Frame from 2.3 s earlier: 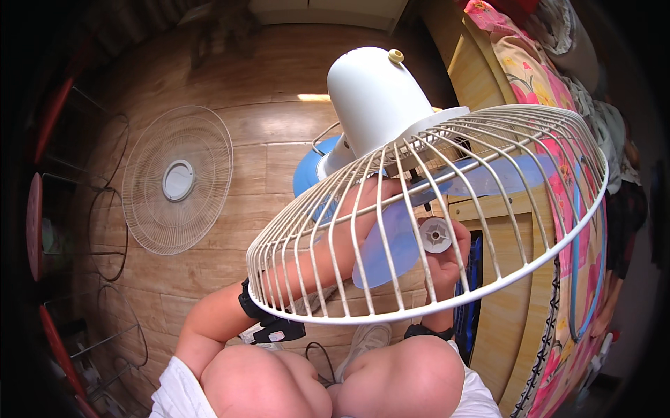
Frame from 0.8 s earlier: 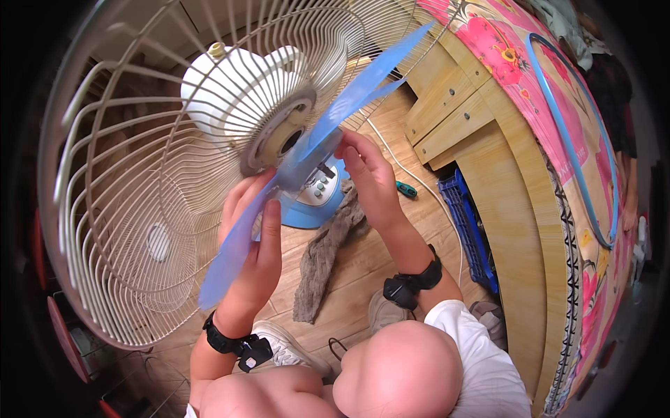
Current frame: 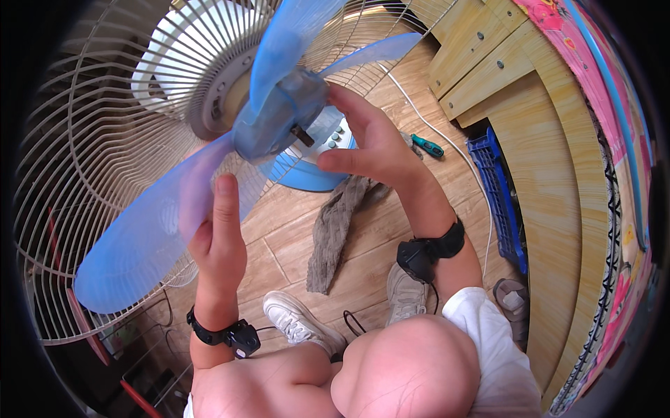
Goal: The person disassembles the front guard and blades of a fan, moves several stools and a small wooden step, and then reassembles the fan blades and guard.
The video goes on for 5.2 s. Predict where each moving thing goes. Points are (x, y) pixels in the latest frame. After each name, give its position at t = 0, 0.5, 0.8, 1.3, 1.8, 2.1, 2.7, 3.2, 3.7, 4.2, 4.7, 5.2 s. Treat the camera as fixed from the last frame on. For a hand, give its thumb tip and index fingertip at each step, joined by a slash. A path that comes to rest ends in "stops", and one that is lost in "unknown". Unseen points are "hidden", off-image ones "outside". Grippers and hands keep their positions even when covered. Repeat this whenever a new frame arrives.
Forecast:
blue plastic fan blade: (281, 115) (280, 116) (280, 117) (280, 122) (283, 123) (285, 126) (288, 127) (289, 128) (291, 130) (305, 138) (312, 144) (338, 174)
left hand: (223, 177)/(228, 144) (227, 178)/(227, 145) (225, 179)/(226, 148) (228, 183)/(225, 152) (224, 181)/(230, 150) (227, 183)/(231, 151) (232, 187)/(230, 151) (236, 187)/(235, 156) (239, 189)/(240, 157) (257, 189)/(252, 162) (272, 190)/(266, 168) (294, 206)/(289, 186)

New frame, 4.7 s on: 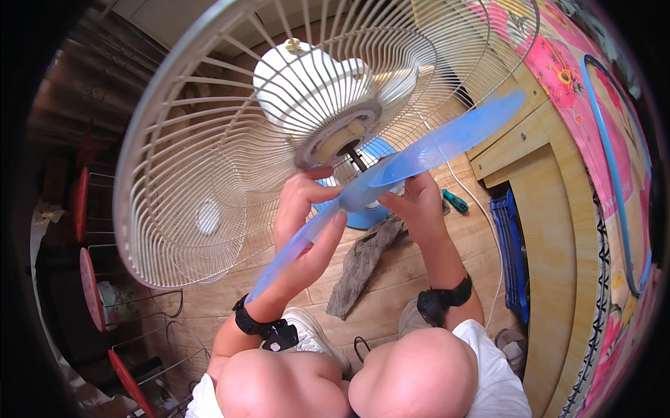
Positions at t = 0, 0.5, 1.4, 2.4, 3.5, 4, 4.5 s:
blue plastic fan blade: (371, 185) (387, 212) (294, 294) (211, 259) (200, 236) stops
left hand: (342, 213)/(342, 196) (356, 228)/(356, 212) (278, 297)/(274, 291) (192, 255)/(200, 258) (305, 312)/(305, 305) (337, 339)/(333, 333) (336, 339)/(333, 331)
right hand: (373, 201)/(384, 163) (399, 239)/(401, 175) (394, 311)/(391, 307) (396, 251)/(396, 256) (414, 319)/(419, 324) (412, 318)/(419, 325) (417, 325)/(427, 334)

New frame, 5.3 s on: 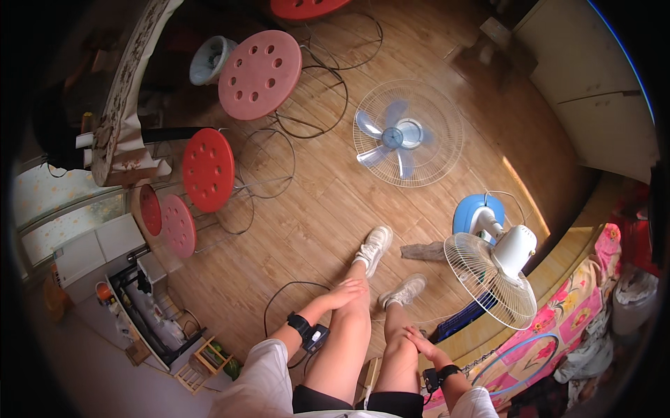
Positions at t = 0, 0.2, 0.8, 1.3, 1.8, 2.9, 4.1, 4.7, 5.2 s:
pink round stool: (260, 74) (260, 74) (261, 73) (265, 79) (260, 73) (270, 105) (311, 109) (260, 83) (248, 73)
left hand: (360, 296)/(367, 292) (353, 278)/(355, 271) (263, 114)/(262, 125) (280, 109)/(259, 135) (273, 111)/(250, 132) (286, 163)/(291, 165) (325, 179)/(320, 171) (283, 148)/(286, 148) (260, 132)/(262, 139)
right hand: (407, 334)/(406, 326) (404, 334)/(404, 325) (390, 175)/(385, 175) (358, 132)/(356, 132) (332, 120)/(335, 119) (317, 61)/(327, 73) (395, 70)/(390, 88) (310, 50)/(325, 63) (287, 53)/(304, 55)

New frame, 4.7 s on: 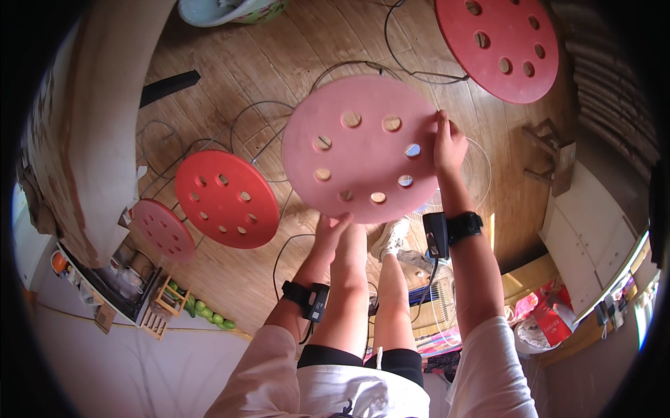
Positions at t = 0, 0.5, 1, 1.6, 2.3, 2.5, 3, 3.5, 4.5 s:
pink round stool: (364, 148) (347, 112) stops
left hand: (349, 214)/(345, 202) (317, 177)/(310, 172) (308, 173)/(304, 172) (398, 123)/(353, 123) (523, 68)/(494, 23) (528, 76)/(498, 29) (537, 79)/(510, 39) (537, 85)/(510, 49) (526, 97)/(517, 54)
right hand: (441, 111)/(437, 126) (408, 89)/(421, 97) (401, 122)/(409, 130) (465, 183)/(462, 163) (574, 76)/(563, 74) (565, 29)/(554, 30) unknown

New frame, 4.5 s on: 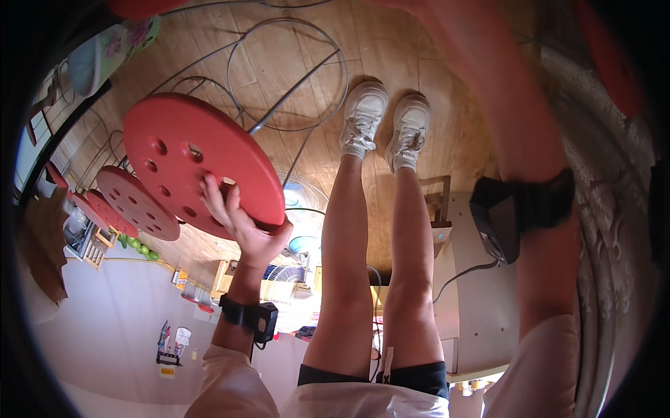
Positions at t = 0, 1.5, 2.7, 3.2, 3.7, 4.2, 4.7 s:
red round stool: hidden (472, 72) (483, 115) (477, 111) stops
left hand: (277, 214)/(239, 184) (322, 212)/(284, 187) (316, 212)/(277, 187) stops
right hand: outside (542, 217)/(543, 157) (532, 217)/(522, 181) (528, 222)/(518, 181) (529, 216)/(517, 179) stops

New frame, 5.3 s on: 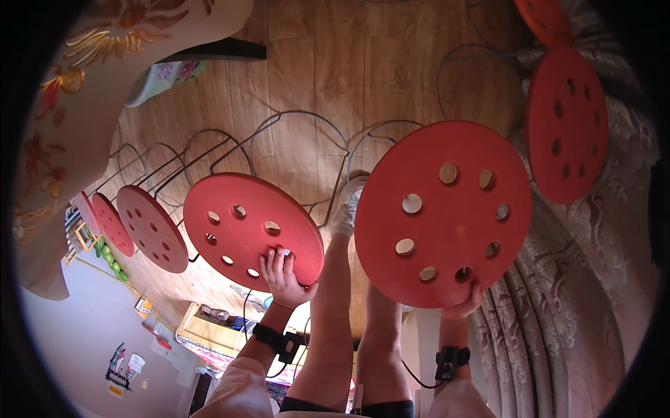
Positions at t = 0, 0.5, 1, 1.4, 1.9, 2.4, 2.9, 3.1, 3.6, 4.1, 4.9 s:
red round stool: (443, 214) (441, 209) (438, 183) (412, 114) (340, 38) (327, 23) (324, 8) stops
left hand: (315, 276)/(289, 253) (318, 277)/(290, 255) (316, 276)/(292, 256) (316, 277)/(295, 257) (315, 277)/(295, 257) (312, 278)/(288, 256) (351, 121)/(318, 57) (377, 0)/outside outside outside (359, 44)/(322, 20)
right hand: (479, 286)/(471, 259) (480, 283)/(472, 256) (488, 270)/(484, 240) (462, 221)/(465, 181) (395, 126)/(389, 88) (355, 112)/(351, 90) (571, 102)/(585, 86) (569, 110)/(582, 90) (570, 120)/(582, 100) (574, 94)/(584, 94) unknown

